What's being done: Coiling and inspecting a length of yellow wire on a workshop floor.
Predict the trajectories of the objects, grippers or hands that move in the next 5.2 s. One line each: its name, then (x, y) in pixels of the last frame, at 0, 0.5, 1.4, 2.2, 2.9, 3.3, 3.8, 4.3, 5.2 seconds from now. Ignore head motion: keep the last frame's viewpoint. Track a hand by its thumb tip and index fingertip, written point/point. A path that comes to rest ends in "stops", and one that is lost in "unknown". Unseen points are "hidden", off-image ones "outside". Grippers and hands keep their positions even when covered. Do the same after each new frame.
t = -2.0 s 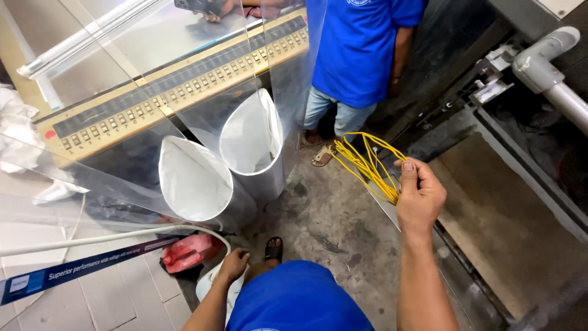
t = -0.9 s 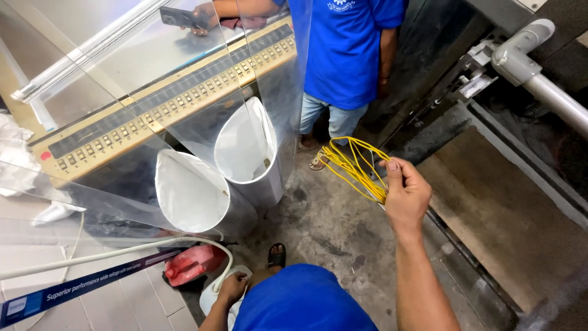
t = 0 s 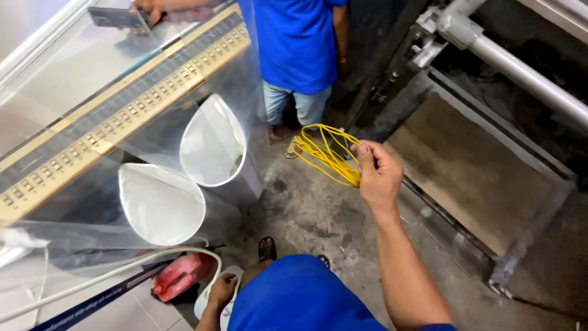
coil of yellow wire: (328, 154) (339, 159) (340, 159) (341, 155) (345, 157) (343, 158) (342, 157) (341, 155) (338, 154)
right hand: (362, 149)/(355, 148) (374, 156)/(368, 155) (388, 150)/(376, 150) (390, 147)/(379, 148) (387, 153)/(375, 153) (384, 153)/(373, 154) (382, 153)/(372, 154) (379, 151)/(368, 152) (373, 149)/(363, 149)

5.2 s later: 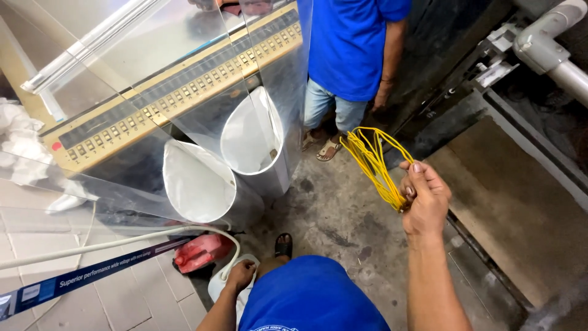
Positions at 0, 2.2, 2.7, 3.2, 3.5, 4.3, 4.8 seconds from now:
coil of yellow wire: (377, 165) hidden hidden (256, 218) (265, 219) (274, 217) (268, 210)

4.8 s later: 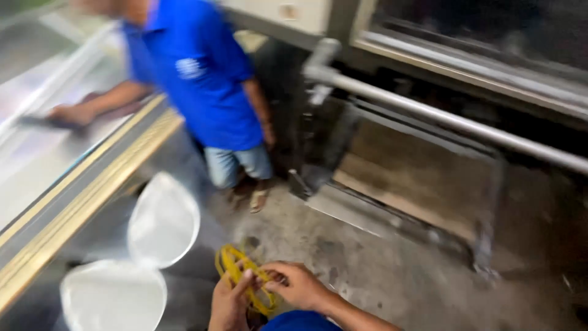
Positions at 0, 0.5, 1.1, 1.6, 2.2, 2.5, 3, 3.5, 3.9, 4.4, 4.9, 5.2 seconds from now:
coil of yellow wire: (245, 279) (292, 248) (375, 306) outside outside outside outside outside outside outside outside outside
left hand: (247, 276)/(246, 263) (286, 245)/(291, 237) (362, 270)/(370, 276) (458, 324)/(467, 329) outside outside outside outside outside outside outside outside
right hand: (272, 287)/(264, 271) (316, 292)/(315, 277) outside outside outside outside outside outside outside outside outside outside

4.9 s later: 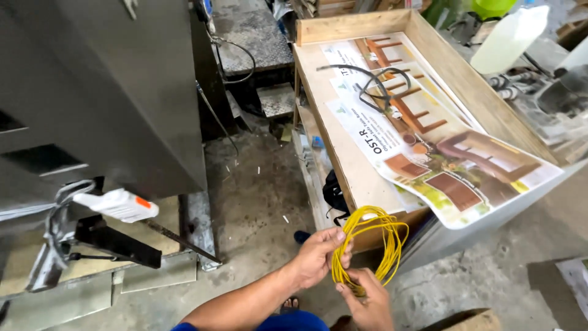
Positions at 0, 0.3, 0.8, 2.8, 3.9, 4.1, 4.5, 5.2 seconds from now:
coil of yellow wire: (369, 250) (344, 228) (351, 223) (356, 275) (365, 264) (376, 258) (381, 262) (406, 281)
left hand: (342, 236)/(347, 241) (335, 223)/(341, 219) (325, 225)/(334, 219) (323, 269)/(336, 265) (328, 229)/(325, 234) (334, 239)/(333, 242) (336, 239)/(318, 251) (351, 234)/(355, 267)
right hand: (339, 289)/(344, 276) (338, 272)/(338, 254) (350, 269)/(361, 265) (395, 311)/(408, 299) (429, 308)/(428, 306) (447, 308)/(444, 311) (443, 300)/(442, 303) (461, 317)/(454, 313)

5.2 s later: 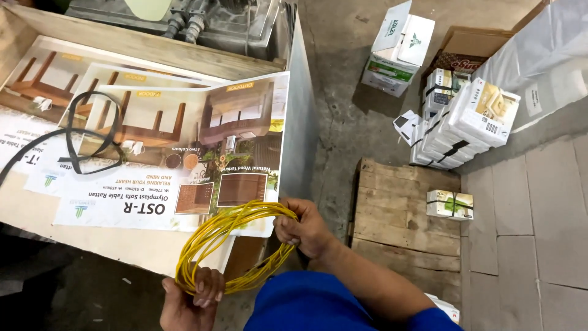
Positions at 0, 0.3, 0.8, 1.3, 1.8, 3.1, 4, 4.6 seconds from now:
coil of yellow wire: (236, 248) (232, 250) (229, 256) (228, 258) (232, 258) (241, 247) stops
left hand: (165, 278)/(200, 289) (158, 282)/(193, 288) (162, 282)/(191, 300) (173, 285)/(188, 301) (158, 289)/(196, 301) (182, 266)/(200, 279) stops
right hand: (282, 223)/(281, 222) (276, 226)/(276, 224) (271, 233)/(277, 233) (268, 236)/(276, 235) (269, 236)/(275, 235) (276, 229)/(277, 227) (277, 232)/(277, 230) (271, 235)/(273, 231)

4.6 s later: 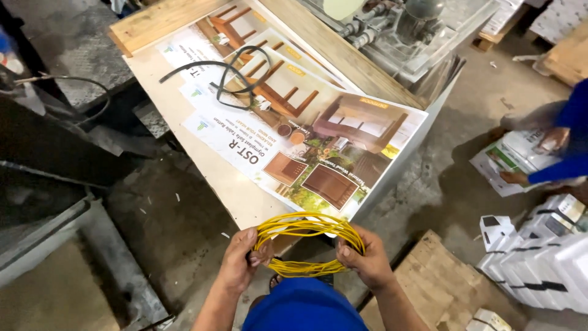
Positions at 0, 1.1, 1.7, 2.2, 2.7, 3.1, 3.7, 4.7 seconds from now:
coil of yellow wire: (307, 245) (302, 245) (301, 246) (292, 249) (292, 248) (292, 245) (302, 250) (308, 244)
left hand: (254, 231)/(261, 249) (248, 231)/(257, 250) (247, 233)/(254, 252) (236, 236)/(247, 254) (230, 233)/(242, 255) (234, 231)/(242, 252) (251, 238)/(259, 257) (270, 236)/(279, 249)
right hand: (342, 251)/(342, 248) (336, 248)/(336, 244) (334, 249)/(336, 246) (328, 254)/(331, 249) (325, 256)/(329, 253) (327, 253)/(330, 248) (336, 252)/(337, 246) unknown

